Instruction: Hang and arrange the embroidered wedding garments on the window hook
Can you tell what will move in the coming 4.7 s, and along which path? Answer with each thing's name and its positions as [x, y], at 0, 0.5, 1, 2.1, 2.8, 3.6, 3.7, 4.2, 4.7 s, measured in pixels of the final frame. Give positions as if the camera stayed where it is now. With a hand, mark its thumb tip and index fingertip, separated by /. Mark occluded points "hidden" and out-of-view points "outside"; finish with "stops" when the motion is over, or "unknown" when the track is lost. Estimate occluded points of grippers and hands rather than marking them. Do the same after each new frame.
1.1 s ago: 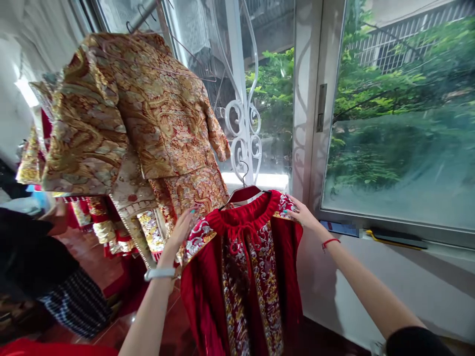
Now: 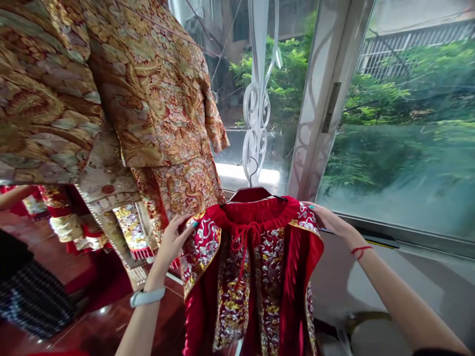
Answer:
red pleated embroidered skirt: [251, 277] [253, 266] [256, 254] [259, 262] [249, 260] [254, 267] [253, 268] [253, 270] [254, 276]

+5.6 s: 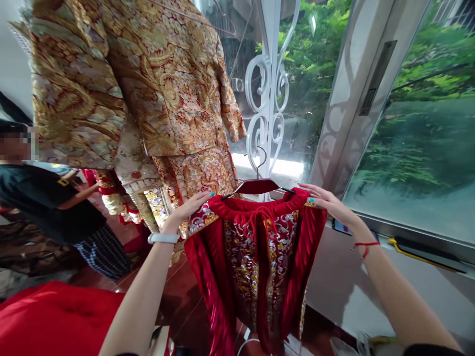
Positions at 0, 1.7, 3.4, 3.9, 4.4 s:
red pleated embroidered skirt: [256, 267] [254, 275] [254, 275] [254, 275] [268, 252]
red and gold embroidered jacket: [59, 319] [59, 319] outside outside [135, 310]
left hand: [210, 193]/[210, 196] [196, 284]/[193, 286] outside outside [98, 198]/[81, 187]
right hand: [307, 201]/[297, 189] [311, 247]/[319, 237] unknown

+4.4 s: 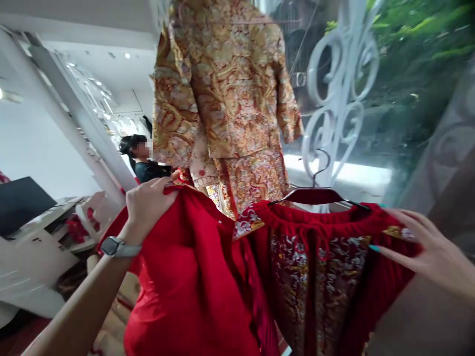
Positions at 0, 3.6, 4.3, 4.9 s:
red pleated embroidered skirt: [319, 277] [338, 298] [305, 354] [305, 354]
red and gold embroidered jacket: [189, 282] [245, 259] [340, 263] [324, 265]
left hand: [175, 187]/[167, 178] [267, 212]/[260, 199] [269, 242]/[264, 231] [284, 249]/[276, 236]
right hand: [379, 238]/[382, 211] outside/[469, 244] [459, 345]/[446, 308] [315, 291]/[307, 255]

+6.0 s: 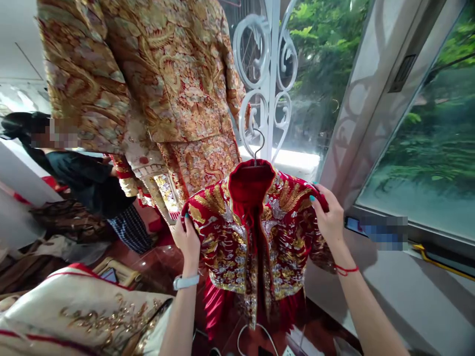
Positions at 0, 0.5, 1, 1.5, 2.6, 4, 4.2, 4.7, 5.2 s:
red and gold embroidered jacket: [252, 237] [251, 243] [250, 239] [255, 247] [251, 240] [256, 242] [255, 242] [257, 243] [258, 246]
left hand: [187, 222]/[188, 220] [241, 276]/[236, 273] [269, 298]/[273, 288] [256, 291]/[256, 279] [246, 309]/[245, 308] [272, 319]/[271, 301] [272, 320]/[272, 305] [275, 323]/[273, 306] [275, 325]/[270, 304]
right hand: [315, 200]/[315, 187] [275, 276]/[280, 274] [270, 316]/[268, 313] [286, 265]/[282, 262] [286, 285]/[279, 295] [294, 337]/[286, 325] [289, 330]/[281, 317] [284, 328]/[277, 309] [283, 327]/[276, 308]

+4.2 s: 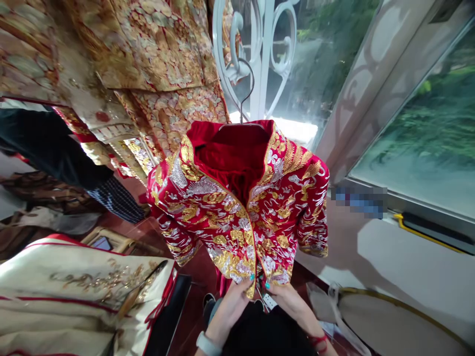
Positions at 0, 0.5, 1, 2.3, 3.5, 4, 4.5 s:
left hand: [253, 280]/[255, 268] [255, 283]/[255, 268] [255, 284]/[253, 267] [250, 286]/[248, 278] unknown
right hand: [268, 288]/[262, 277] [264, 286]/[259, 270] [263, 285]/[258, 269] [272, 280]/[275, 280] [252, 268]/[255, 277] [247, 275]/[251, 282] [240, 234]/[246, 248]

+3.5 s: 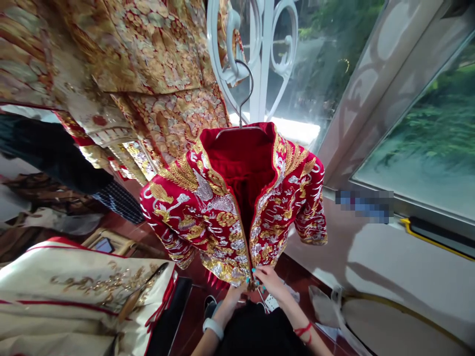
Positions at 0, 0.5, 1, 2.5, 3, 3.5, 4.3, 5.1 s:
right hand: [253, 275]/[256, 284] [247, 282]/[252, 290] [240, 242]/[246, 256] [307, 159]/[303, 168] [312, 146]/[307, 148] [311, 166]/[309, 160] [285, 229]/[281, 234] [279, 264]/[282, 266]

